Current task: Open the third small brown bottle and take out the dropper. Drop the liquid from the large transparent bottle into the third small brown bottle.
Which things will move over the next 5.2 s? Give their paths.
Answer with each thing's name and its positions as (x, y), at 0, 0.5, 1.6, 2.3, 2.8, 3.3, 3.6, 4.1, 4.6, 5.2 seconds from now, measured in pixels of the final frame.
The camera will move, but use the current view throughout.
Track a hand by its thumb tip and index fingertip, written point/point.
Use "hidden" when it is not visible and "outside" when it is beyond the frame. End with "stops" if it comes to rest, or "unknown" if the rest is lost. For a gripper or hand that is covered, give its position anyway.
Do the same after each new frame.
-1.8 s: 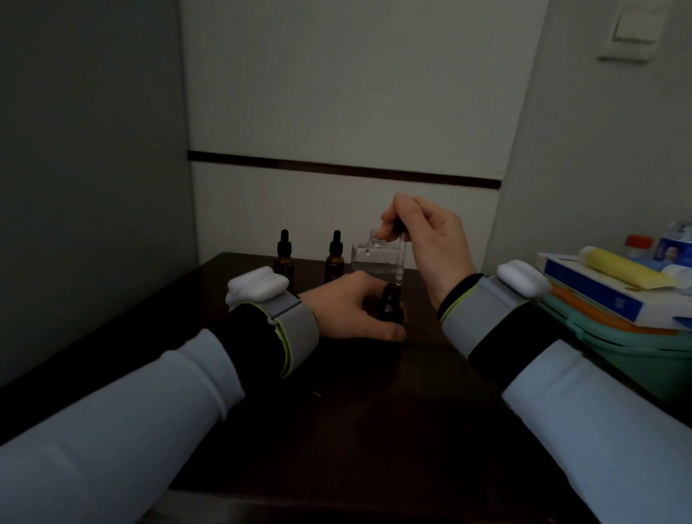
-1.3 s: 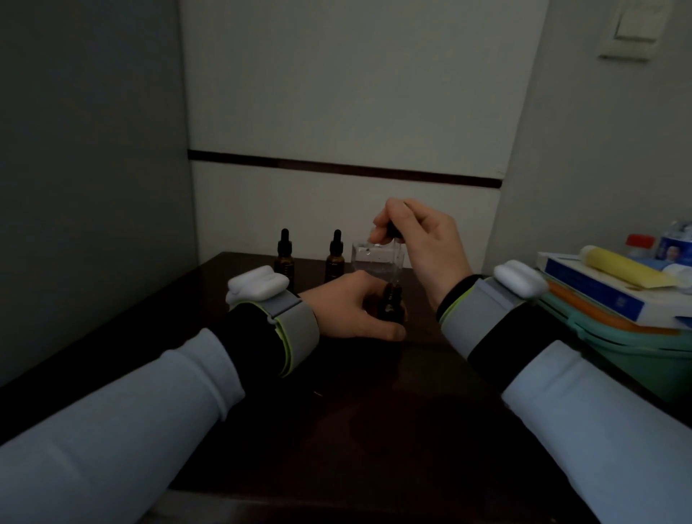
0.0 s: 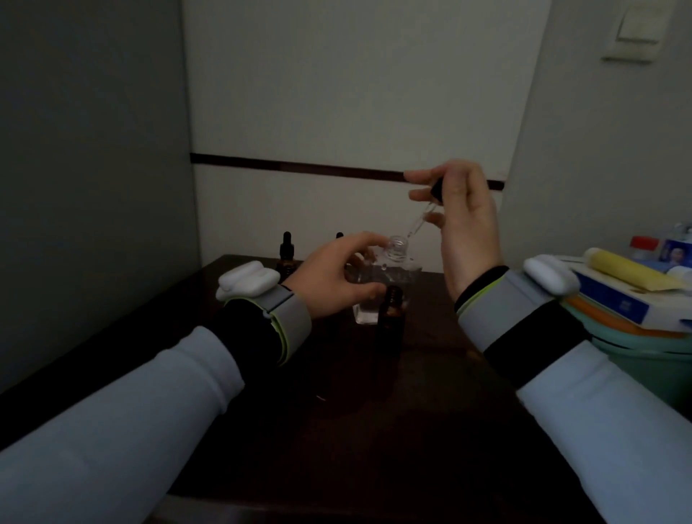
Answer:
glass dropper with black cap: (432, 204) (392, 245) (410, 210) (410, 236) (405, 242) (403, 242) (399, 245) (414, 228) (416, 207) (401, 215)
left hand: (384, 284)/(394, 240) (383, 286)/(390, 244) (383, 280)/(389, 239) (406, 304)/(390, 304) (406, 318)/(377, 317) (406, 316)/(378, 319) (404, 317)/(377, 318) (399, 283)/(375, 312) (374, 265)/(373, 223) (380, 274)/(387, 235)
right hand: (454, 165)/(432, 176) (391, 213)/(371, 224) (423, 177)/(401, 183) (416, 186)/(401, 213) (409, 194)/(394, 221) (404, 198)/(392, 224) (398, 203)/(387, 227) (425, 188)/(407, 208) (426, 181)/(416, 168) (404, 192)/(403, 175)

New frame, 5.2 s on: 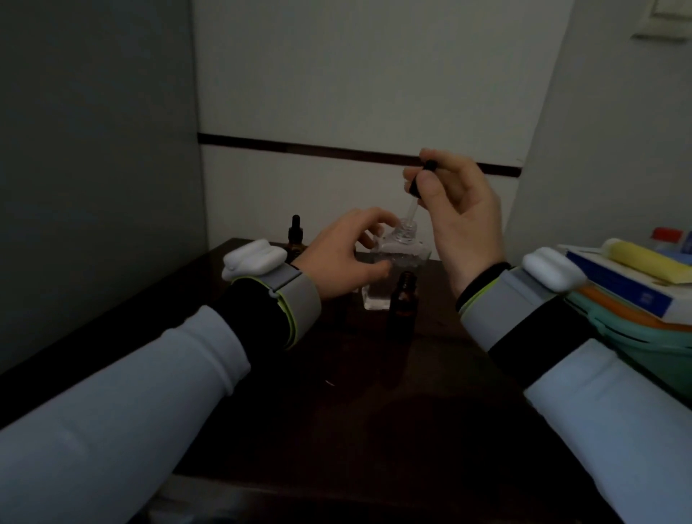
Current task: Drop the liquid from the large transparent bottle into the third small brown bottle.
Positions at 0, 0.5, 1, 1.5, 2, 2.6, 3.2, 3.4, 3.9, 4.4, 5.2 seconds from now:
glass dropper with black cap: (416, 198) (407, 228) (403, 228) (401, 228) (402, 228) (418, 210) (414, 215) stops
left hand: (392, 259)/(400, 219) (390, 260)/(398, 220) (391, 259)/(397, 218) (390, 260)/(399, 218) (391, 260)/(399, 217) (387, 215)/(396, 200) (415, 211)/(421, 195) stops
right hand: (420, 173)/(420, 155) (406, 192)/(410, 202) (402, 194)/(403, 201) (400, 195)/(403, 201) (398, 196)/(401, 202) (424, 166)/(419, 172) (413, 174)/(409, 178) (412, 173)/(409, 177) (413, 173)/(410, 177) (412, 173)/(411, 180) (411, 175)/(411, 184)

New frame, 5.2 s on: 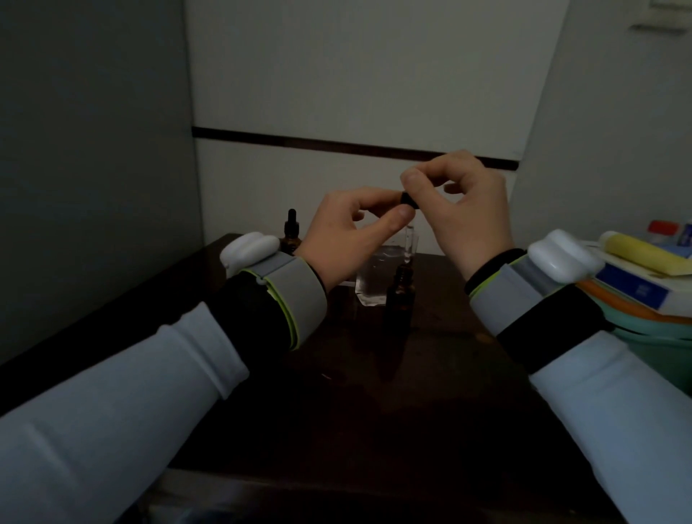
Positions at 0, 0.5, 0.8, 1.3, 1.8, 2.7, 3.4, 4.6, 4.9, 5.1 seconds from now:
glass dropper with black cap: (410, 210) (409, 209) (409, 210) (408, 210) (409, 212) (409, 214) (408, 218) (406, 220) (419, 203) (431, 185)
left hand: (409, 204)/(421, 185) (411, 205)/(421, 185) (407, 206)/(420, 187) (407, 205)/(419, 186) (412, 204)/(419, 187) (410, 209)/(420, 194) (406, 215)/(414, 214) (408, 216)/(413, 220) (396, 200)/(404, 206) (379, 220)/(380, 180)
right hand: (407, 167)/(407, 177) (407, 170)/(408, 179) (406, 170)/(409, 182) (402, 169)/(404, 176) (404, 171)/(406, 181) (399, 174)/(404, 183) (397, 181)/(402, 187) (398, 186)/(398, 200) (415, 162)/(418, 177) (440, 146)/(437, 155)

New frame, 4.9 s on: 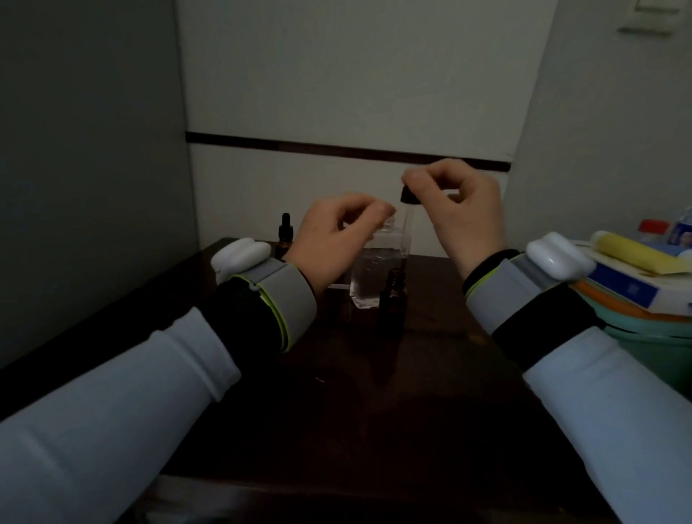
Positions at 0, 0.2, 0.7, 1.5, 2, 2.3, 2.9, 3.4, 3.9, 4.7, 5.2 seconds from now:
glass dropper with black cap: (410, 206) (422, 188) (414, 193) (399, 223) (398, 224) (442, 175) (436, 187) (446, 170) (434, 183) stops
small brown bottle: (394, 300) (394, 300) (394, 300) (394, 300) (394, 300) (394, 300) (393, 301) (396, 260) (398, 279) stops
left hand: (387, 203)/(396, 209) (371, 224)/(372, 184) (390, 257)/(397, 219) (391, 258)/(397, 218) (390, 259)/(397, 219) (380, 251)/(390, 213) (416, 280)/(410, 262) (402, 266)/(414, 251) (410, 282)/(422, 269) stops
right hand: (406, 166)/(408, 180) (430, 150)/(427, 158) (426, 157)/(418, 162) (399, 191)/(392, 199) (395, 193)/(392, 204) (464, 140)/(452, 142) (450, 152)/(437, 162) (475, 140)/(453, 145) (454, 145)/(437, 155) (453, 147)/(437, 155) (447, 152)/(433, 159)

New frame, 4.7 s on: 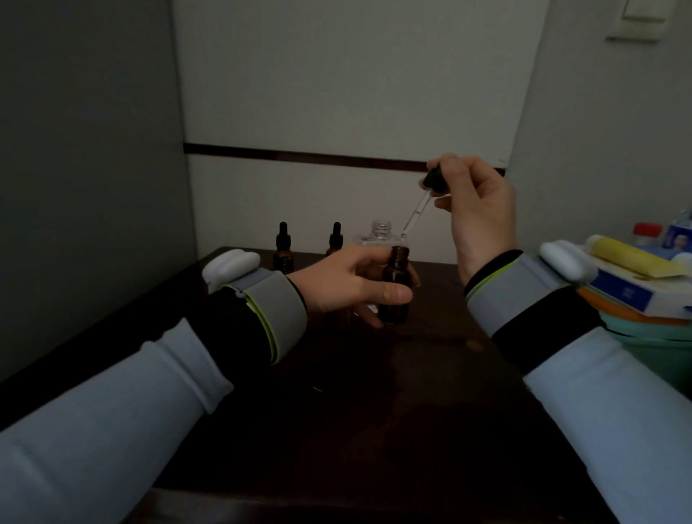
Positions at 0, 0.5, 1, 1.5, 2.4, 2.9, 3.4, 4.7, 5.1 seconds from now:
glass dropper with black cap: (428, 193) (427, 195) (423, 199) (448, 178) (410, 212) (422, 198) (426, 182) (391, 234) (403, 207)
small brown bottle: (396, 286) (397, 285) (397, 280) (409, 248) (393, 300) (381, 310) stops
left hand: (406, 290)/(419, 278) (406, 289)/(419, 277) (411, 286)/(425, 269) (399, 283)/(417, 247) (391, 328)/(406, 287) (389, 221)/(387, 231) (380, 270)/(383, 231) stops
right hand: (446, 156)/(430, 164) (440, 160)/(427, 168) (433, 162)/(422, 170) (471, 142)/(451, 154) (409, 175)/(403, 188) (432, 163)/(423, 173) (449, 155)/(440, 155) (390, 200)/(391, 216) (414, 174)/(409, 184)

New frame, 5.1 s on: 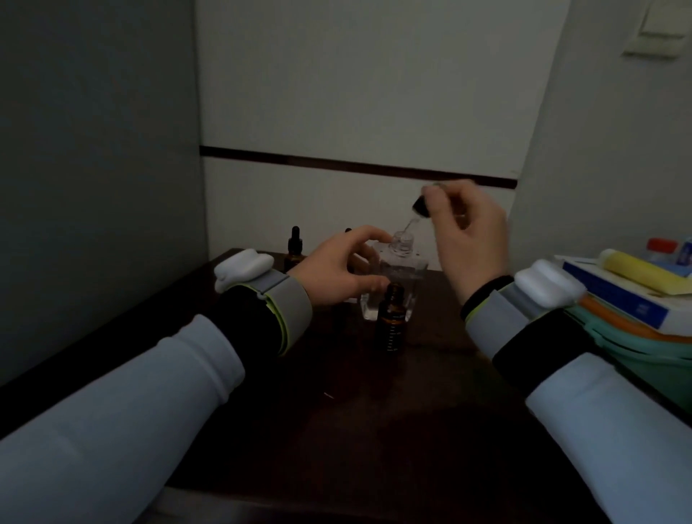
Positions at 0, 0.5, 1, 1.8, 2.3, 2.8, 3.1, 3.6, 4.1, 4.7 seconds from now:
glass dropper with black cap: (417, 216) (407, 235) (405, 238) (430, 203) (403, 241) (404, 242) (401, 243) (436, 202) (406, 241) (404, 244)
right hand: (429, 183)/(424, 193) (409, 200)/(411, 215) (405, 203)/(404, 221) (449, 166)/(441, 172) (403, 208)/(404, 220) (404, 209)/(406, 225) (403, 210)/(404, 226) (454, 162)/(445, 178) (408, 203)/(412, 222) (404, 208)/(408, 225)

